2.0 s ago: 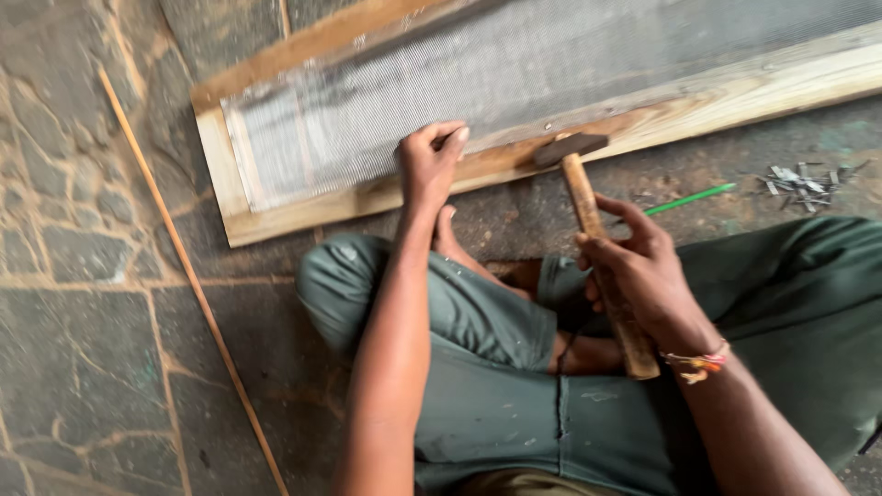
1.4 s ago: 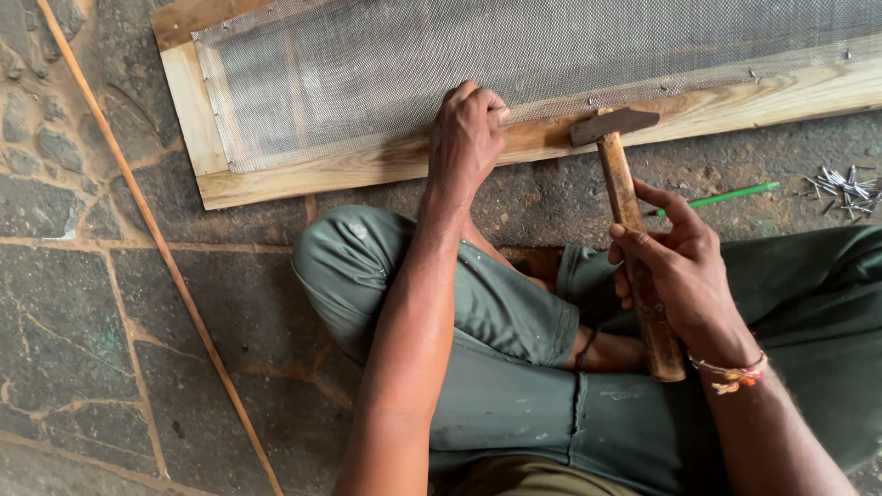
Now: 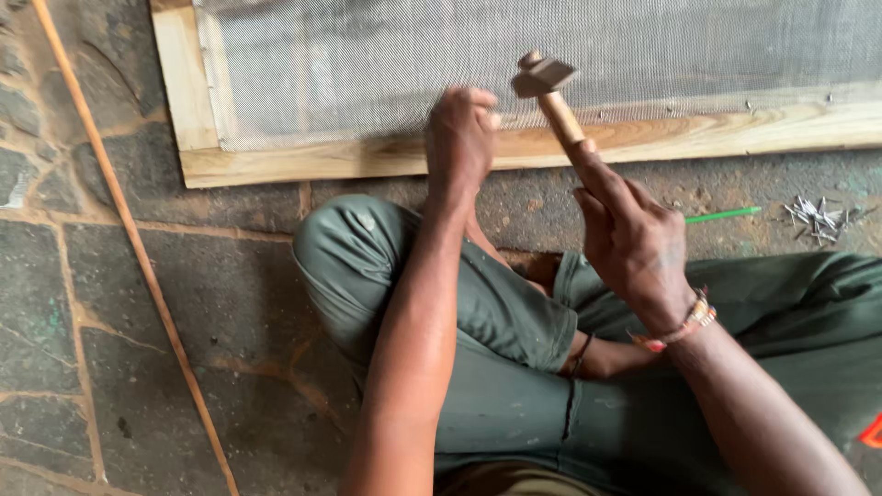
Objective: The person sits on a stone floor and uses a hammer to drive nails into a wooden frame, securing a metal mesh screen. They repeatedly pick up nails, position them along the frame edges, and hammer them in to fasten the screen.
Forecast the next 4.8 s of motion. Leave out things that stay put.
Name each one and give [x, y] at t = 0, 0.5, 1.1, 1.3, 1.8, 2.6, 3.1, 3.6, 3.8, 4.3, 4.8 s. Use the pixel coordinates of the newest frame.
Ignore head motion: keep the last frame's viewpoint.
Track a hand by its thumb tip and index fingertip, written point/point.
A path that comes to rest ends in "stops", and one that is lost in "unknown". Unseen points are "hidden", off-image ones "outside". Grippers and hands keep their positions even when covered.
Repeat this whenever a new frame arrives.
hammer with wooden handle: [566, 130] [558, 127] [552, 160] [553, 141] [548, 162] [578, 196] [627, 207] [633, 201] [633, 200] [640, 181] [762, 171]
wooden frame with mesh screen: [524, 62] [524, 62] [524, 62] [524, 62] [524, 62] [510, 79] [595, 33] stops
left hand: [482, 104]/[486, 97] [477, 74]/[466, 70] [464, 69]/[460, 67] [463, 67]/[458, 66] [458, 60]/[454, 61] [199, 121]/[194, 127] [309, 69]/[292, 72] [859, 195]/outside [842, 200]/outside outside [641, 74]/[625, 78]
right hand: [582, 191]/[582, 146] [572, 192]/[580, 144] [567, 205]/[568, 157] [563, 193]/[564, 145] [567, 209]/[554, 166] [581, 246]/[582, 200] [631, 246]/[630, 197] [624, 239]/[623, 188] [628, 236]/[625, 187] [635, 223]/[637, 181] [747, 188]/[769, 145]

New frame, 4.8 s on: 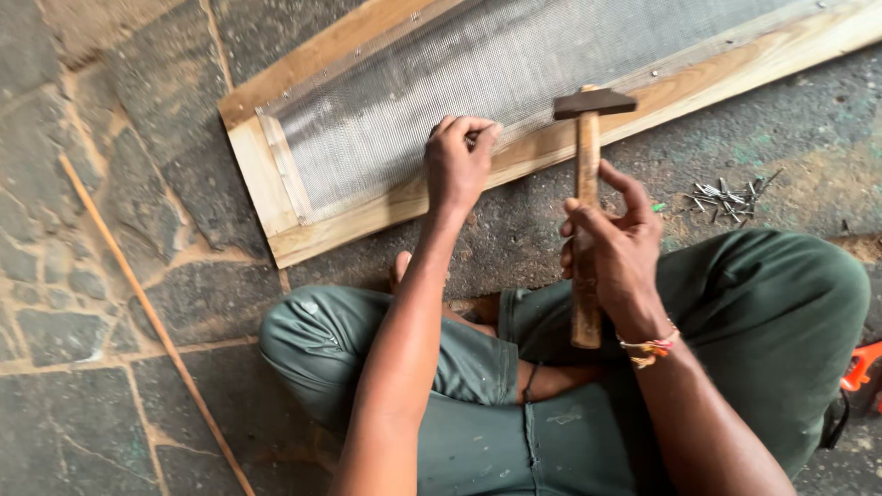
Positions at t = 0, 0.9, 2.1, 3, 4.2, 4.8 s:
hammer with wooden handle: [587, 186] [566, 184] [542, 174] [524, 161] [542, 138] [531, 139]
left hand: [496, 128]/[488, 132] [490, 138]/[491, 143] [496, 144]/[495, 144] [498, 141]/[495, 144] [469, 144]/[467, 120] [465, 148]/[461, 121]
right hand: [572, 204]/[593, 162] [553, 212]/[575, 166] [548, 216]/[555, 172] [540, 206]/[533, 166] [552, 195]/[546, 153] [549, 179]/[547, 137]

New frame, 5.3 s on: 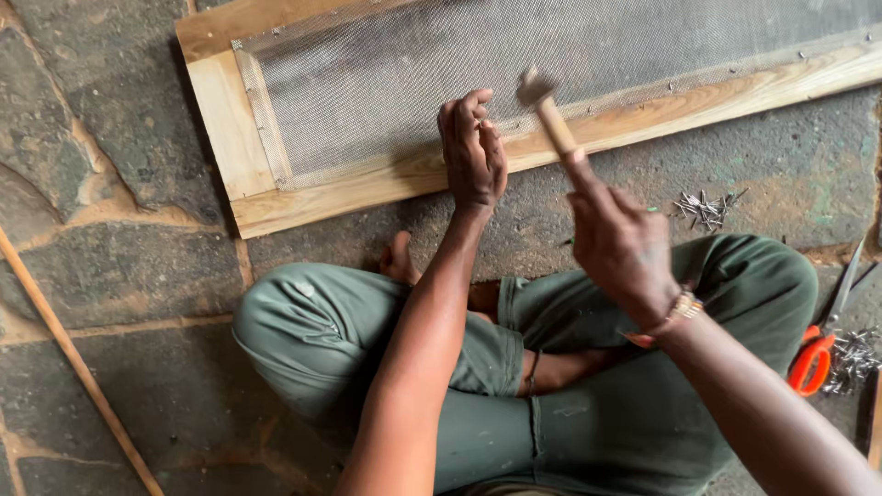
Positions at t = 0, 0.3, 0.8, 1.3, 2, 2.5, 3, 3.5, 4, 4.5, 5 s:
hammer with wooden handle: [560, 136] [546, 162] [515, 223] [523, 221] [504, 192] [586, 209] [580, 203] [579, 207] [553, 171] [500, 159] [502, 147]
left hand: [484, 129]/[486, 101] [487, 127]/[482, 104] [677, 191]/[681, 193] [679, 202]/[684, 206] [715, 171]/[710, 157] [444, 123]/[439, 119] [451, 125]/[445, 132] [449, 131]/[447, 137] [448, 137]/[446, 143] [445, 140]/[445, 135] [450, 141]/[449, 136]
right hand: [575, 206]/[571, 157] [562, 218]/[561, 169] [527, 247]/[527, 214] [521, 252]/[517, 214] [513, 235]/[511, 217] [580, 226]/[590, 188] [576, 224]/[582, 187] [573, 225]/[581, 188] [557, 219]/[568, 171] [526, 211]/[517, 162] [529, 201]/[519, 158]

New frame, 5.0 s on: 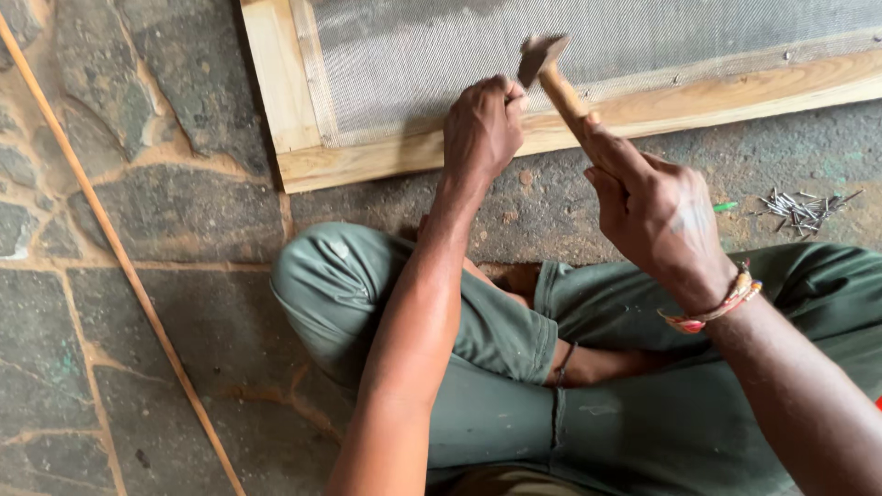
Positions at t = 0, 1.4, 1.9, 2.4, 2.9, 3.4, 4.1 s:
hammer with wooden handle: [572, 107] [579, 105] [573, 132] [567, 137] [561, 144] [572, 211] [529, 238]
left hand: [513, 103]/[512, 98] [459, 65]/[427, 36] [459, 61]/[427, 33] [460, 59]/[430, 31] [460, 59]/[432, 29] [467, 56]/[442, 23] [771, 180]/[840, 165]
right hand: [593, 170]/[589, 121] [595, 173]/[598, 116] [599, 173]/[594, 122] [595, 168]/[591, 128] [590, 190]/[580, 150] [576, 264]/[580, 215] [528, 294]/[543, 248]

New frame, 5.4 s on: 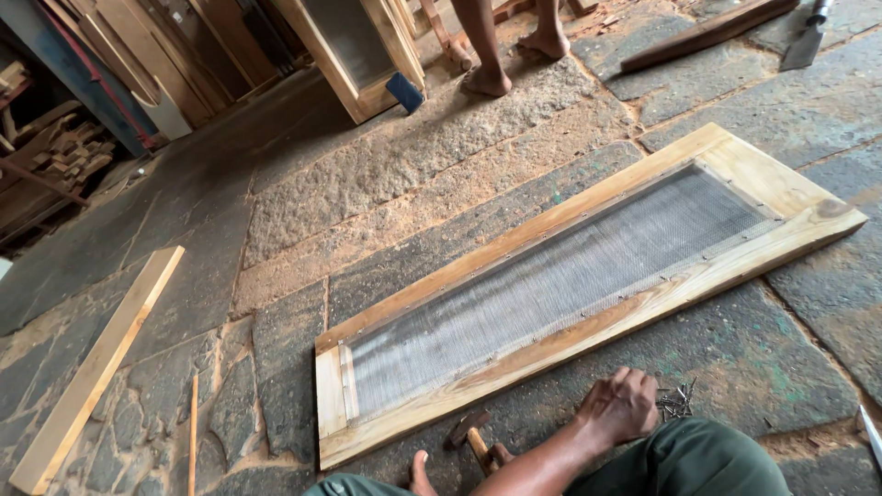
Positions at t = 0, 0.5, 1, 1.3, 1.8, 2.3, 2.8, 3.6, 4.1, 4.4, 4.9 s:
hammer with wooden handle: [480, 449] [507, 412] [512, 436] [516, 441] [512, 437] [511, 436] [448, 340] [451, 338] [446, 346] stops
left hand: [647, 398]/[642, 397] [467, 331]/[469, 330] [429, 340]/[427, 343] [427, 344]/[428, 347] [431, 344]/[428, 348] [431, 352]/[429, 357] [435, 359]/[433, 354] [406, 352]/[402, 338] [354, 354]/[323, 347] [356, 360]/[323, 355] [356, 361]/[324, 357]
right hand: [490, 437]/[491, 409] [505, 438]/[507, 413] [483, 441]/[501, 413] [486, 443]/[502, 417] [482, 441]/[498, 417] [481, 437]/[490, 415] [446, 356]/[434, 331] [452, 357]/[436, 331] [441, 358]/[428, 342] [444, 353]/[435, 335] [447, 358]/[440, 338]

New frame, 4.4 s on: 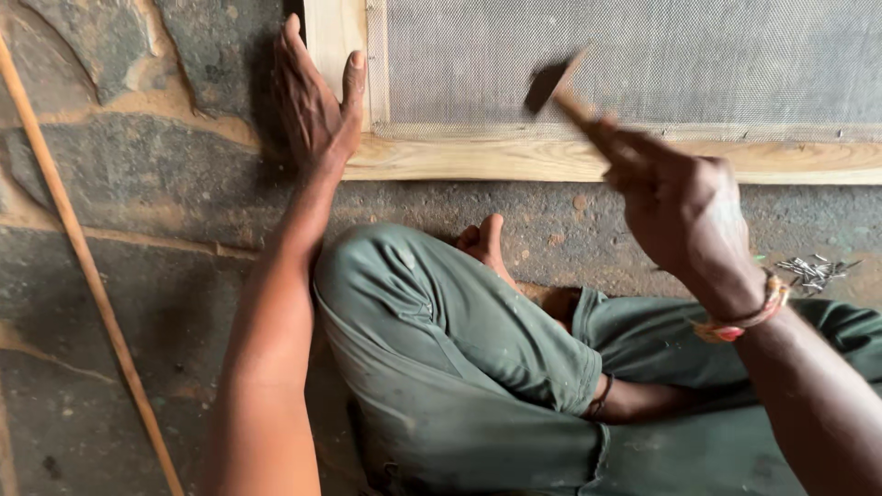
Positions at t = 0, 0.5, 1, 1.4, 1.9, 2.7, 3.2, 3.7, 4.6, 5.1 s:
hammer with wooden handle: [590, 127] [572, 135] [600, 103] [577, 124] [573, 150] [577, 156] [608, 283] [607, 319] stops
wooden frame with mesh screen: [599, 69] [599, 69] [599, 69] [599, 69] [599, 69] [599, 69] [751, 92] [764, 77] stops
left hand: [360, 60]/[285, 16] [360, 62]/[287, 22] [365, 65]/[292, 33] [367, 64]/[295, 38] [367, 59]/[294, 33] [363, 66]/[298, 35] [376, 46]/[352, 23] [496, 212]/[475, 208] [513, 215]/[503, 192] [636, 248]/[631, 226]
right hand: [616, 165]/[611, 122] [605, 169]/[600, 125] [640, 130]/[622, 96] [622, 138]/[608, 105] [607, 180]/[595, 142] [599, 193]/[593, 152] [595, 314]/[590, 273] [863, 273]/[848, 262] [816, 235]/[824, 241] [653, 244]/[651, 228]

